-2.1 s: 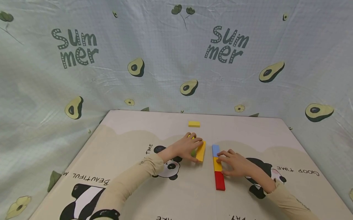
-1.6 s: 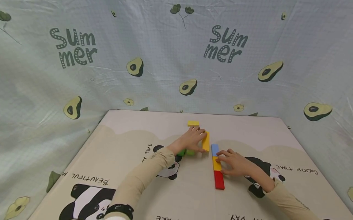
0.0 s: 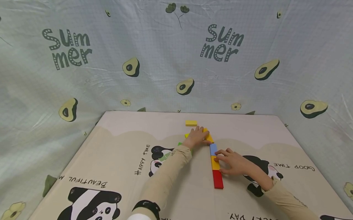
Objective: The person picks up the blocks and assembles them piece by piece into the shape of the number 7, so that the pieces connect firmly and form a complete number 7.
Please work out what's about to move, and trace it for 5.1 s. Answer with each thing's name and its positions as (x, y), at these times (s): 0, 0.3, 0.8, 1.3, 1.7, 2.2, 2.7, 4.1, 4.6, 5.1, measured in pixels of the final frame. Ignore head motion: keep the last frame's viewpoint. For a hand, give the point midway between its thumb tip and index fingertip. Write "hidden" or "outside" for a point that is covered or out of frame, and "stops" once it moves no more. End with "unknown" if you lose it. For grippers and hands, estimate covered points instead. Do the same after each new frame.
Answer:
left hand: (207, 139) (207, 138) (210, 138) (211, 138) (211, 144) (211, 148) (211, 149) (192, 151) (188, 150) (187, 153)

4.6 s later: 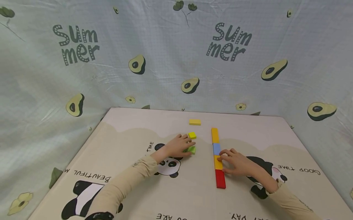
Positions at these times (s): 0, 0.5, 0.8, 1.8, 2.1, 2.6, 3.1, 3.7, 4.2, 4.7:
small light green block: (192, 150) (192, 151) (192, 151) (193, 151) (193, 150) (199, 145) (207, 136) (209, 127) (207, 131) (206, 131)
left hand: (192, 149) (190, 152) (190, 151) (192, 152) (193, 151) (198, 144) (206, 138) (206, 128) (204, 130) (203, 131)

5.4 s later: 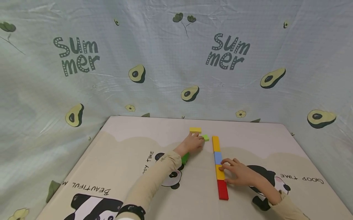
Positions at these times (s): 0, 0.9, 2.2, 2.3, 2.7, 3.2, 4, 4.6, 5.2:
small light green block: (206, 138) (209, 133) (214, 133) stops
left hand: (201, 144) (205, 140) (212, 138) (212, 138) unknown

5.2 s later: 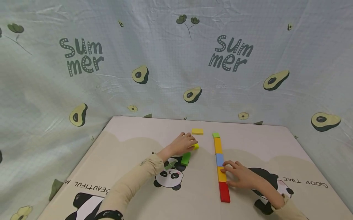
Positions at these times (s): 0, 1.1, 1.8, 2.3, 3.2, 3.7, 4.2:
small yellow cube: (196, 146) (196, 145) (196, 145) (199, 143) (200, 144) (201, 144) (206, 140)
left hand: (194, 145) (191, 150) (192, 150) (195, 149) (199, 144) (199, 142) (203, 139)

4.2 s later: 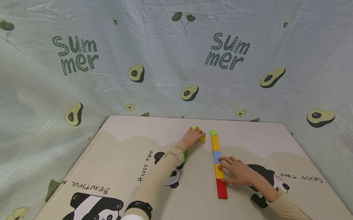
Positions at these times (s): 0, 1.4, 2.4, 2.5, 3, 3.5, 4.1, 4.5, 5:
small yellow cube: (203, 138) (209, 135) stops

